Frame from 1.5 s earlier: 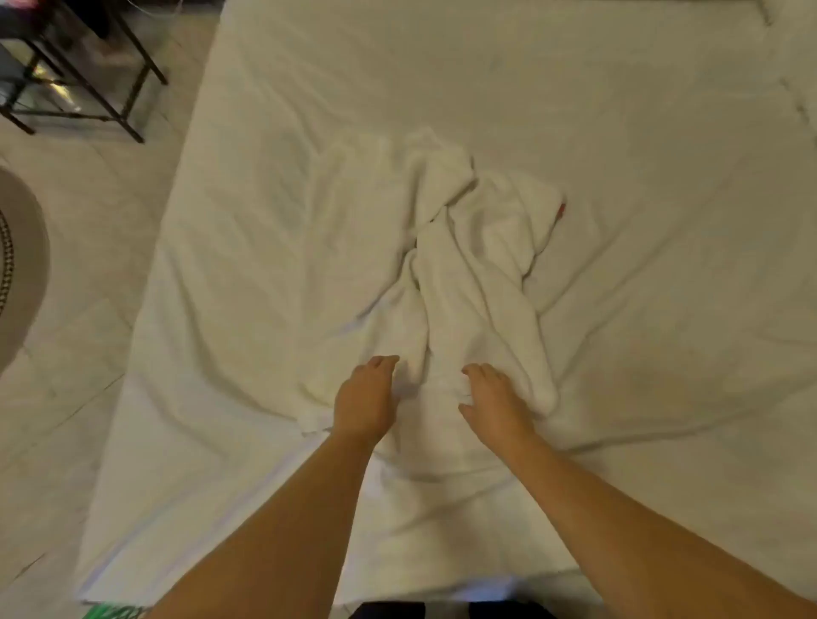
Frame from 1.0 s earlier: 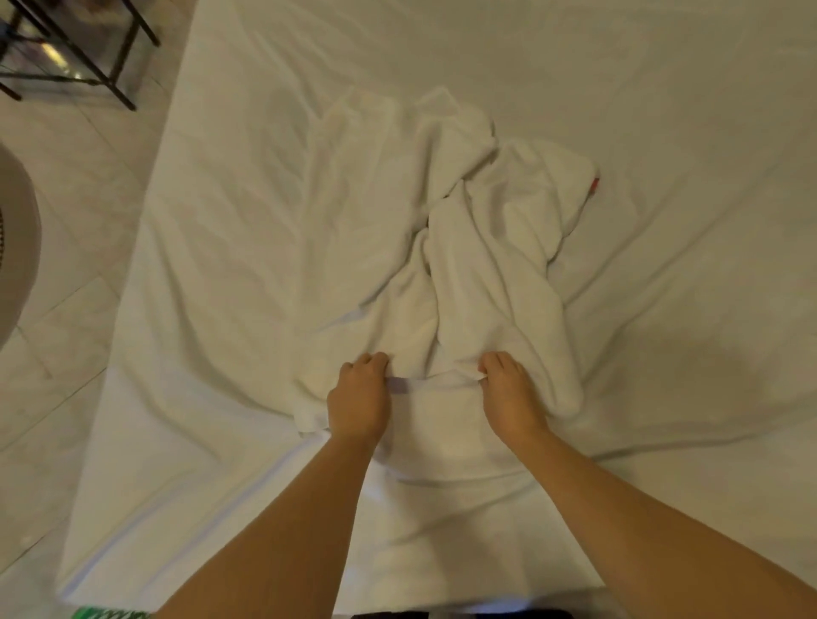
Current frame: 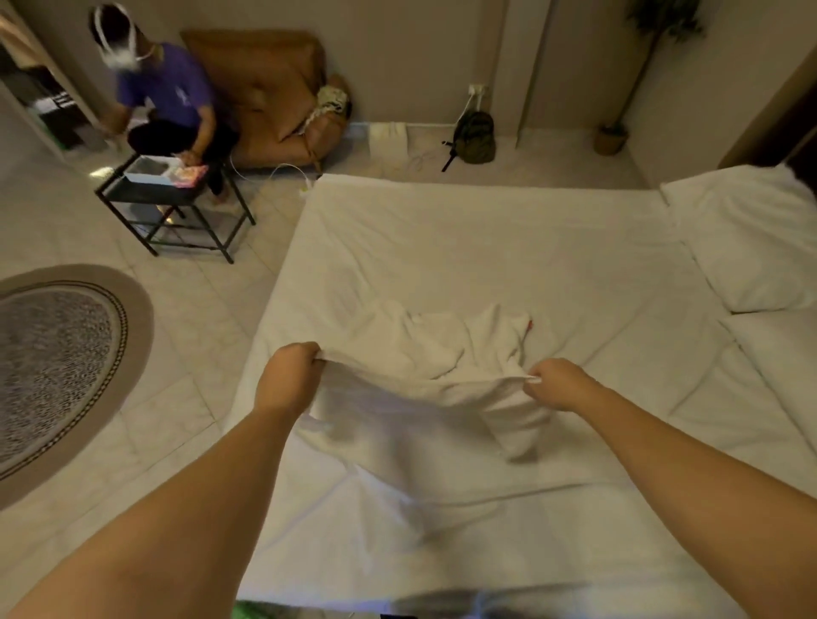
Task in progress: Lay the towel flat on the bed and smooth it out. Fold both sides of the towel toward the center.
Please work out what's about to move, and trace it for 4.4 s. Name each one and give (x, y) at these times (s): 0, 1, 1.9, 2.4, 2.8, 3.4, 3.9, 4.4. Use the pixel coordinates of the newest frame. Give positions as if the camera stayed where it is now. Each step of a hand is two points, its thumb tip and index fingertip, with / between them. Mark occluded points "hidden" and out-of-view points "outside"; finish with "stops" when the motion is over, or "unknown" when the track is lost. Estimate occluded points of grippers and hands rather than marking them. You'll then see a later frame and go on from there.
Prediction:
white towel: (428, 380) (445, 103) (431, 401) (425, 395) stops
left hand: (314, 362)/(311, 376) outside/(236, 3) (326, 483)/(328, 474) (340, 474)/(337, 460) (363, 451)/(359, 434) (493, 394)/(489, 379) (589, 357)/(583, 342) (605, 344)/(588, 333)
right hand: (527, 386)/(537, 397) (667, 33)/outside (503, 493)/(499, 481) (486, 480)/(490, 472) (483, 460)/(488, 451) (564, 443)/(565, 435) (616, 450)/(620, 443) (613, 453)/(617, 447)

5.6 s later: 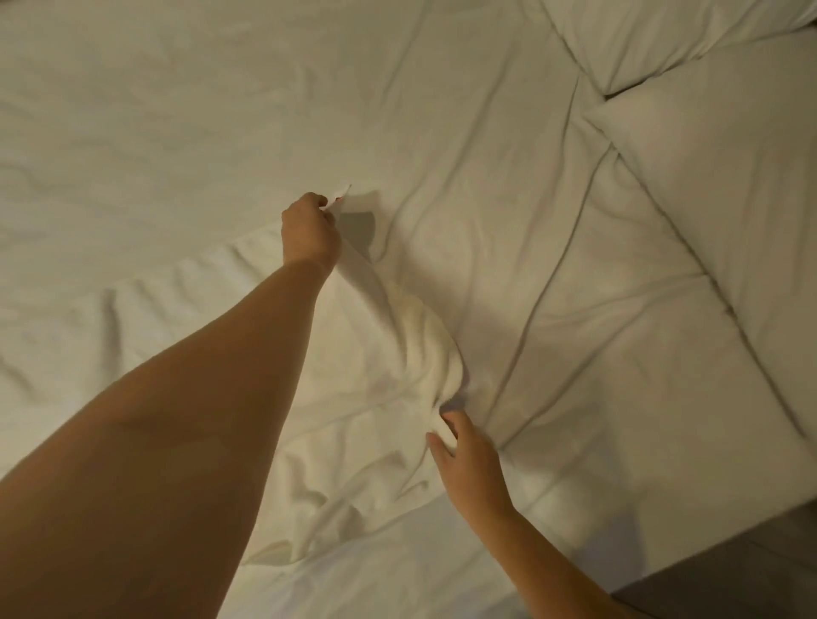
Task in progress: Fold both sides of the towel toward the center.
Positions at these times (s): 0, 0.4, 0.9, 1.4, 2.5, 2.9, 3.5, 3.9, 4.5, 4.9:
white towel: (345, 383) (221, 425) (123, 460) (67, 469) (40, 488) (68, 492) (60, 493) (60, 493) (60, 493) (96, 500)
left hand: (316, 215)/(324, 210) (127, 213)/(139, 209) outside outside outside outside outside outside outside (36, 343)/(25, 338)
right hand: (431, 433)/(439, 423) (307, 504)/(306, 509) outside outside outside outside outside outside (83, 600)/(100, 557) outside/(143, 598)

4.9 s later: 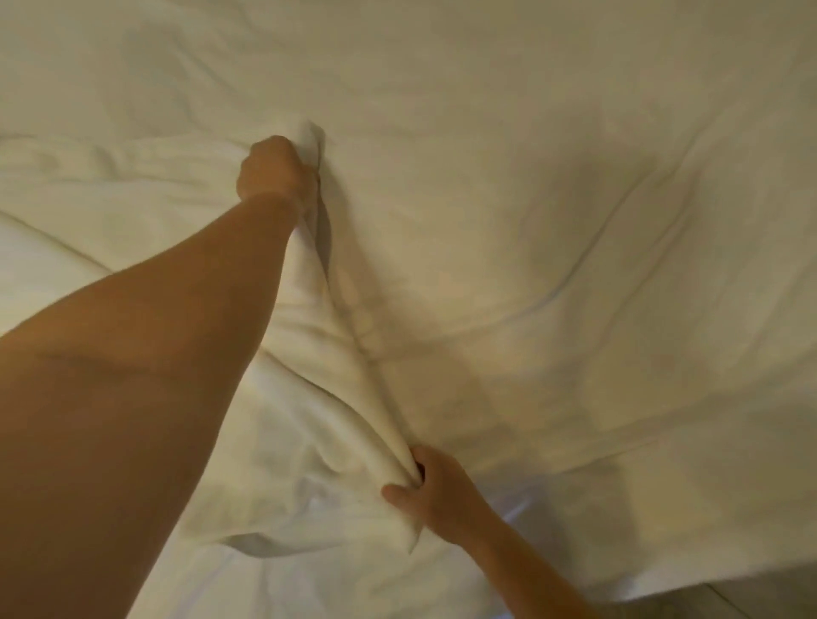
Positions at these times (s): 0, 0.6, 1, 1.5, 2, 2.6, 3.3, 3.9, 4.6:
white towel: (274, 364) (241, 340) (250, 324) (306, 317) (461, 292) (482, 285) (432, 285) stops
left hand: (304, 173)/(284, 164) (223, 63)/(232, 83) (241, 40)/(249, 73) (349, 35)/(356, 62) (568, 35)/(554, 60) (601, 62)/(593, 89) (416, 194)/(408, 190) (233, 204)/(211, 192) (237, 181)/(213, 200)
right hand: (387, 487)/(396, 467) (432, 502)/(419, 466) (427, 450)/(443, 464) (528, 450)/(560, 467) (690, 412)/(730, 429) (694, 403)/(732, 417) (650, 406)/(661, 384) (359, 447)/(364, 424) (340, 462)/(340, 452)

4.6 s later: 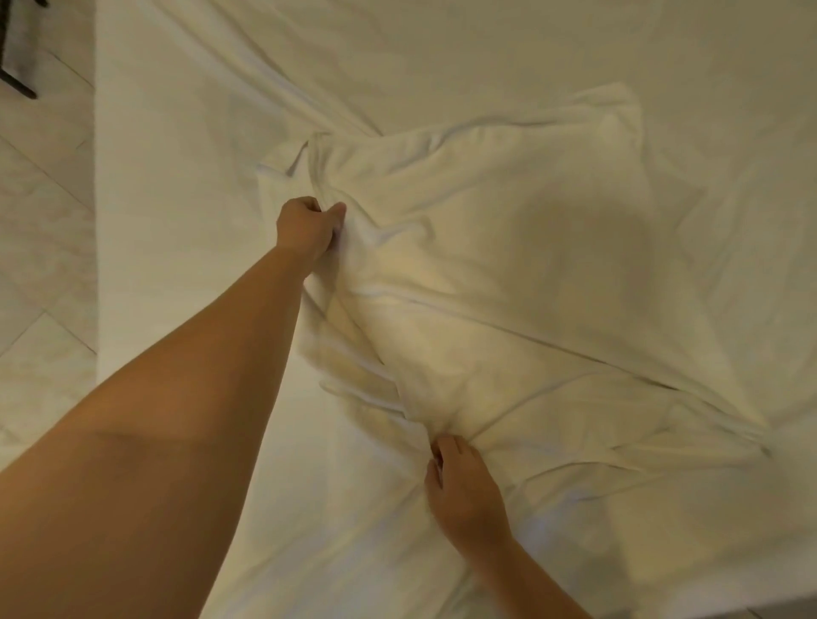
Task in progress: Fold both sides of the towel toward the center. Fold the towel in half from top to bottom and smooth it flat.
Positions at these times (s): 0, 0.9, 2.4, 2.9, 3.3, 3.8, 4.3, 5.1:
white towel: (504, 300) (500, 297) (478, 302) (484, 306) stops
left hand: (342, 208)/(320, 224) (324, 181)/(323, 191) (280, 212)/(258, 200) (288, 275)/(262, 258) (302, 351)/(273, 338) (362, 501)/(337, 502) (362, 509)/(335, 510) (385, 489)/(365, 487)
right hand: (434, 470)/(433, 460) (406, 454)/(430, 445) (330, 484)/(331, 464) (384, 491)/(374, 459) (453, 522)/(439, 489) (672, 495)/(663, 463) (713, 485)/(699, 457) (721, 464)/(704, 454)

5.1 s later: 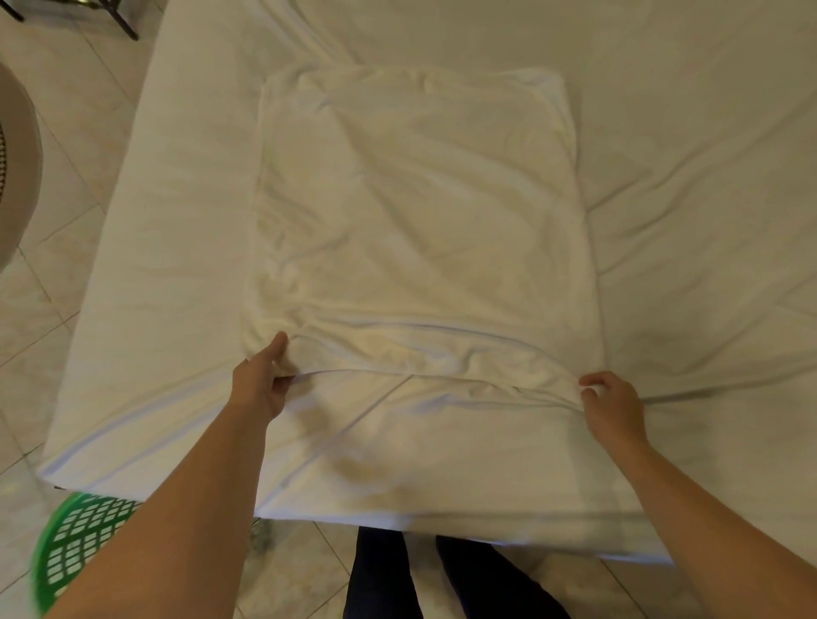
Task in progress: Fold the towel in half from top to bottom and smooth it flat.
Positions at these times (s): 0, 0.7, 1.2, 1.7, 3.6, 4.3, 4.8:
white towel: (424, 227) (416, 243) (393, 296) (399, 279) (417, 223) stops
left hand: (288, 336)/(279, 344) (240, 370)/(220, 376) (186, 442)/(169, 459) (186, 401)/(171, 408) (250, 105)/(251, 102) (279, 104)/(266, 99) (318, 116)/(304, 103)
right hand: (590, 397)/(580, 388) (619, 421)/(590, 396) (620, 489)/(586, 464) (616, 427)/(589, 405) (544, 68)/(551, 72) (513, 124)/(527, 102) (525, 162)/(534, 138)

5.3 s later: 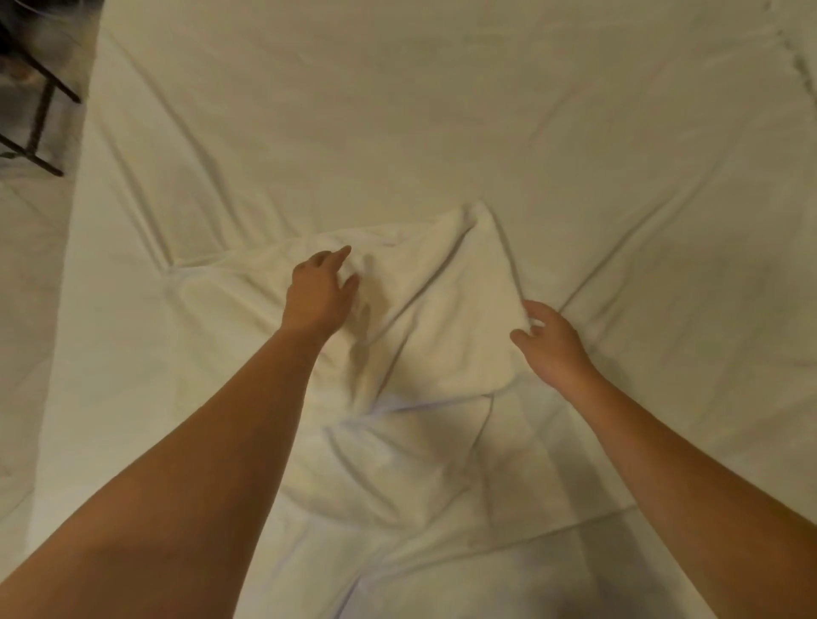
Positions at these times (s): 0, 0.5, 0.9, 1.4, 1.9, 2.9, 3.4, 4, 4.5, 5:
white towel: (357, 325) (357, 325) (424, 339) (430, 340) (424, 330) (309, 325) (257, 326) (228, 333) (234, 338) (223, 337)
left hand: (354, 277)/(344, 251) (479, 239)/(474, 209) (517, 231)/(505, 207) (505, 230)/(493, 219) (491, 221)/(492, 211) (288, 225)/(315, 218) (150, 251)/(174, 241) (110, 270)/(131, 257) (143, 292)/(146, 272) (147, 301)/(145, 275)
right hand: (513, 337)/(518, 307) (536, 354)/(548, 335) (535, 345)/(540, 336) (533, 340)/(538, 342) (529, 342)/(534, 341) (326, 390)/(342, 386) (177, 407)/(192, 404) (114, 413)/(125, 408) (151, 427)/(147, 415) (157, 424)/(155, 405)

